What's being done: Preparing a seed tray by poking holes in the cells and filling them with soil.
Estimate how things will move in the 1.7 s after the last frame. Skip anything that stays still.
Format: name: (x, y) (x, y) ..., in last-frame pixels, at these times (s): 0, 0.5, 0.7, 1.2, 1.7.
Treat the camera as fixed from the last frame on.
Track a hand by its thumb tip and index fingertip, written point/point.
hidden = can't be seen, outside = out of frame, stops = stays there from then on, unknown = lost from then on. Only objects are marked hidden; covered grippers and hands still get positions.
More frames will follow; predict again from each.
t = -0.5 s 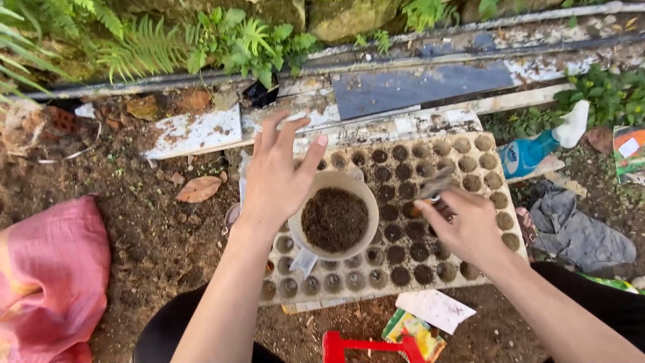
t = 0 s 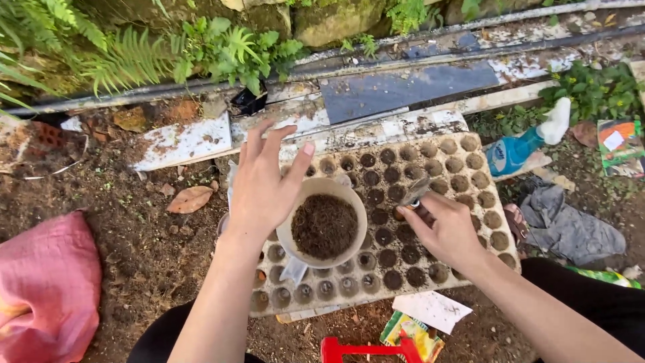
right hand: (402, 210)/(416, 220) (401, 210)/(410, 220) (402, 209)/(406, 215) (407, 204)/(405, 205) (404, 201)/(406, 206)

